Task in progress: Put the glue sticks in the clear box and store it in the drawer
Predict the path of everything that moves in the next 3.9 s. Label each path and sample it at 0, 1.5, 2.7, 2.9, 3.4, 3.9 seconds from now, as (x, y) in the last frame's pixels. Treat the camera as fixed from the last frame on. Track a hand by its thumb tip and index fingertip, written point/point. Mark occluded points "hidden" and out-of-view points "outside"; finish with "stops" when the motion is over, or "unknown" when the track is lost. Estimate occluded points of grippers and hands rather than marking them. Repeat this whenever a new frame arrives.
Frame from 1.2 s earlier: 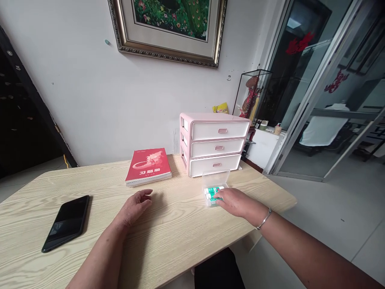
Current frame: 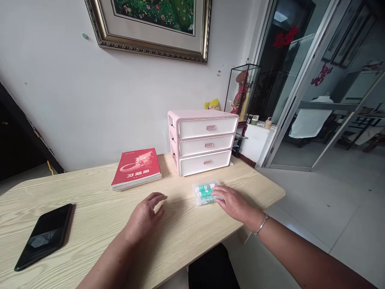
clear plastic box with glue sticks: (206, 193) (207, 191) (183, 182) (181, 174) (206, 160) (207, 170)
white drawer with pink handle: (206, 163) (206, 163) (206, 163) (210, 166) (218, 179) (219, 179)
left hand: (164, 206)/(169, 198) (204, 204)/(202, 187) (180, 194)/(176, 173) (180, 185)/(174, 165) (206, 171)/(198, 155) (206, 177)/(204, 165)
right hand: (217, 199)/(211, 194) (219, 198)/(211, 195) (204, 162)/(204, 165) (208, 167)/(207, 169) (215, 181)/(215, 183) (215, 180)/(215, 183)

